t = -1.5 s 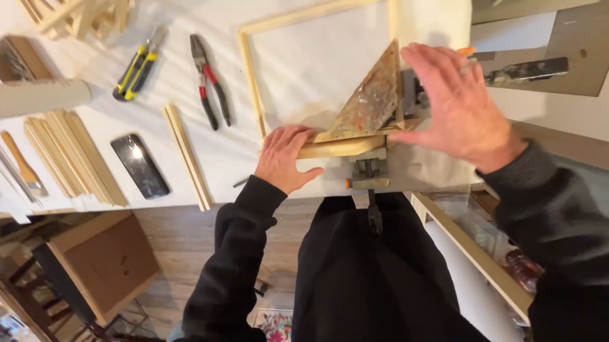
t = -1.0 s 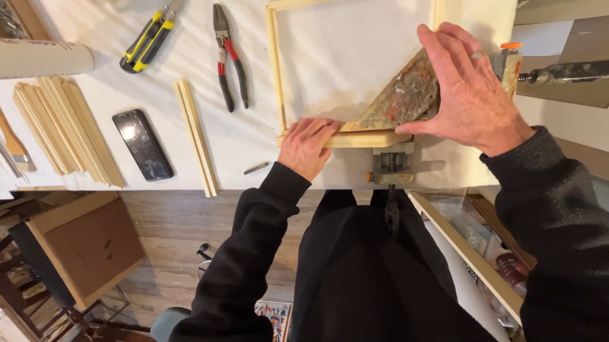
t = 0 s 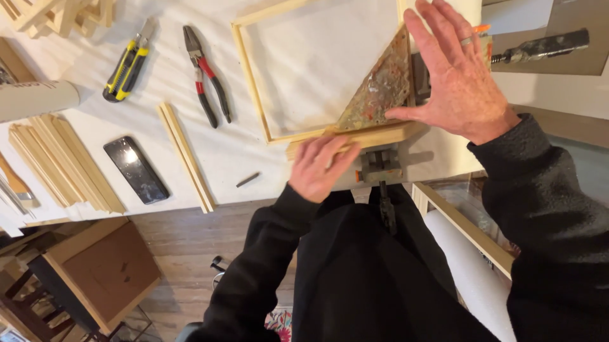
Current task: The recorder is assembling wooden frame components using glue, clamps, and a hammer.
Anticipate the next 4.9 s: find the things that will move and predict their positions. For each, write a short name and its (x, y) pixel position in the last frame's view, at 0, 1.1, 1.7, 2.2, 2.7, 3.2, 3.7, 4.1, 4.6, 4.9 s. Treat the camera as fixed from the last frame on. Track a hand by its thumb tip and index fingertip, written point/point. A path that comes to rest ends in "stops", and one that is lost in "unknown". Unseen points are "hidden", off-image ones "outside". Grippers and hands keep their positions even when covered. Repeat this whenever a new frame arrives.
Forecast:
thick mitered wood block: (354, 141) (366, 130) (364, 131) (365, 129) (366, 131) (382, 128) (379, 126) (377, 123) stops
left hand: (339, 153)/(356, 137) (364, 146)/(371, 138) (364, 142)/(371, 135) (366, 144)/(374, 134) (397, 146)/(406, 130) (426, 132)/(436, 106) (429, 129)/(434, 99) (427, 127)/(431, 97) stops
right hand: (391, 118)/(410, 17) (392, 211)/(381, 206) (378, 220)/(385, 205) (386, 215)/(382, 205) (483, 144)/(468, 139) outside outside (532, 63)/(540, 16) (554, 52)/(554, 31) (557, 47)/(546, 36)

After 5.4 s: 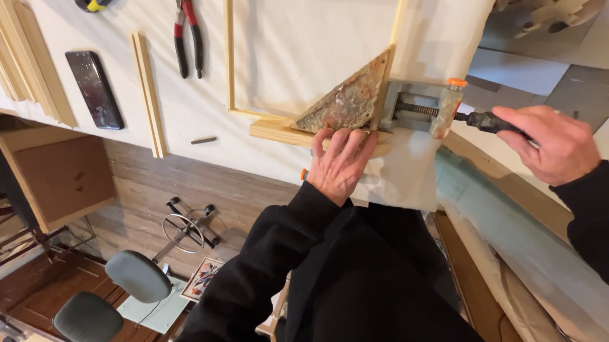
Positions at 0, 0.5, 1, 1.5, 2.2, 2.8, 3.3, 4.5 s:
paint-stained clamp screw handle: (500, 124) (503, 124) (499, 128) (496, 124) (487, 120) (487, 119) (480, 117) (460, 117)
thick mitered wood block: (315, 138) (314, 137) (314, 138) (315, 142) (313, 141) (313, 139) (314, 139) (294, 136)
left hand: (362, 157)/(372, 132) (362, 157)/(372, 131) (362, 158)/(371, 133) (360, 150)/(371, 118) (354, 147)/(367, 114) (358, 150)/(365, 133) (356, 149)/(362, 135) (302, 159)/(320, 143)
right hand: (502, 131)/(501, 110) (517, 117)/(515, 124) (508, 122)/(500, 112) (505, 117)/(499, 113) (471, 127)/(485, 112) (469, 124)/(488, 112) (463, 124)/(486, 120) (317, 209)/(299, 217)

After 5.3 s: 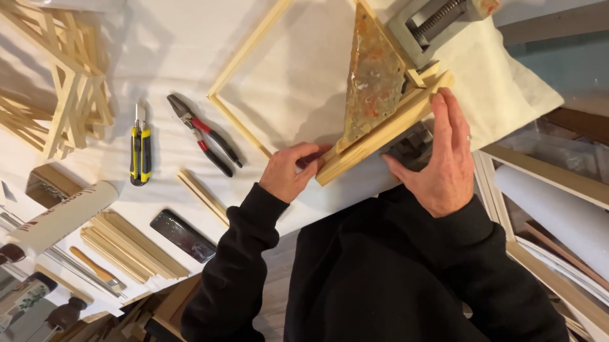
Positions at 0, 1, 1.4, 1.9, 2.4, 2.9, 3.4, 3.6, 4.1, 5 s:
thick mitered wood block: (383, 134) (371, 142) (369, 142) (371, 142) (371, 144) (374, 142) (372, 146) (370, 146) (369, 150) (362, 154)
thin rectangular wooden frame: (312, 81) (315, 86) (314, 85) (316, 82) (321, 78) (325, 74) (324, 78) (322, 77) (324, 81) (314, 91)
left hand: (315, 163)/(322, 147) (321, 161)/(331, 147) (324, 158)/(333, 146) (323, 156)/(333, 144) (324, 156)/(334, 143) (326, 154)/(336, 143) (324, 155)/(335, 144) (324, 155)/(334, 142) (323, 155)/(333, 144) (317, 165)/(329, 150)
right hand: (388, 160)/(438, 95) (395, 151)/(409, 107) (394, 151)/(408, 107) (395, 153)/(411, 108) (434, 96)/(448, 86) (460, 79)/(465, 77) (444, 91)/(459, 84) (437, 93)/(453, 88) (448, 95)/(467, 86) (449, 122)/(468, 102)

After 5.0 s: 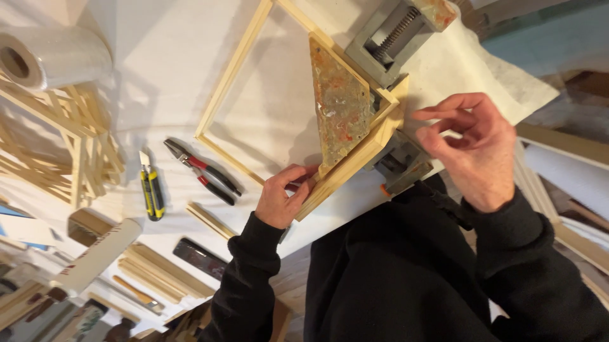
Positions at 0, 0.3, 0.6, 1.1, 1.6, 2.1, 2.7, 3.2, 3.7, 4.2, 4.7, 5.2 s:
strip of metal brad nails: (285, 234) (285, 234) (285, 234) (285, 234) (285, 234) (285, 234) (285, 234) (285, 234) (285, 234) (285, 234) (285, 234) (328, 221)
black clamp screw handle: (449, 205) (449, 205) (449, 205) (449, 205) (443, 207) (441, 209) (432, 210) (431, 208) (461, 232) (496, 193) (482, 184) (482, 178)
thick mitered wood block: (350, 163) (343, 160) (335, 157) (342, 158) (339, 162) (339, 166) (338, 167) (340, 166) (379, 170) stops
thin rectangular wooden frame: (294, 108) (289, 107) (282, 104) (285, 104) (282, 109) (282, 111) (281, 112) (280, 111) (330, 104) stops
left hand: (306, 181)/(316, 165) (305, 182)/(311, 170) (302, 184)/(307, 170) (305, 177)/(308, 165) (297, 183)/(308, 167) (298, 186)/(310, 170) (295, 186)/(307, 170) (297, 183)/(308, 168) (396, 235)/(389, 236) (518, 176)/(521, 189) (487, 163)/(489, 172) (334, 225)/(321, 222)
right hand: (424, 129)/(441, 107) (437, 114)/(441, 114) (417, 110)/(412, 96) (409, 122)/(403, 112) (434, 213)/(445, 193) (454, 203)/(437, 201) (436, 207)/(427, 202) (424, 209)/(430, 213) (468, 131)/(440, 116) outside outside (559, 68)/(547, 49)

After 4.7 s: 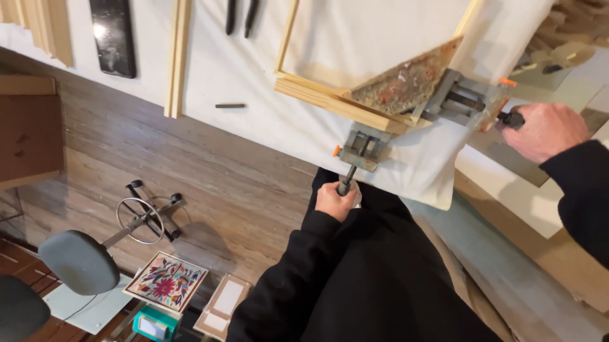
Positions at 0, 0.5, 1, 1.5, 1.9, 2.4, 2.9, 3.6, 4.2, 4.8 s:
strip of metal brad nails: (230, 105) (247, 89) (258, 151) (234, 170) (233, 175) (225, 179) (223, 179) (224, 186) (232, 62) (216, 66)
paint-stained clamp screw handle: (519, 121) hidden hidden hidden hidden hidden hidden hidden (571, 116) (571, 116)
left hand: (357, 186)/(349, 193) (240, 99)/(238, 82) (238, 150)/(249, 143) (231, 180)/(240, 175) (230, 181)/(241, 179) (231, 184)/(242, 180) (235, 188)/(246, 183) (235, 198)/(245, 193) (247, 69)/(242, 60) (342, 189)/(344, 180)
right hand: (499, 126)/(518, 128) (457, 160)/(465, 146) (248, 169)/(234, 140) (242, 184)/(227, 167) (247, 186)/(235, 172) (243, 187)/(230, 173) (244, 190)/(231, 175) (252, 203)/(248, 188) (312, 144)/(306, 145) (369, 194)/(369, 187)

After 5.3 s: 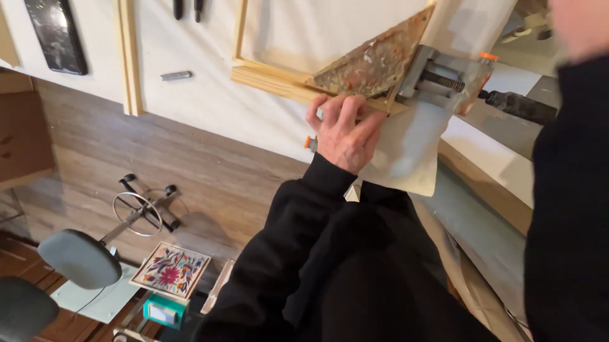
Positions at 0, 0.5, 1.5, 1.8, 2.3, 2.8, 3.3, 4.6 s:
wooden-handled hammer: hidden hidden (414, 84) (419, 88) (461, 150) (430, 170) (422, 171) (408, 165)

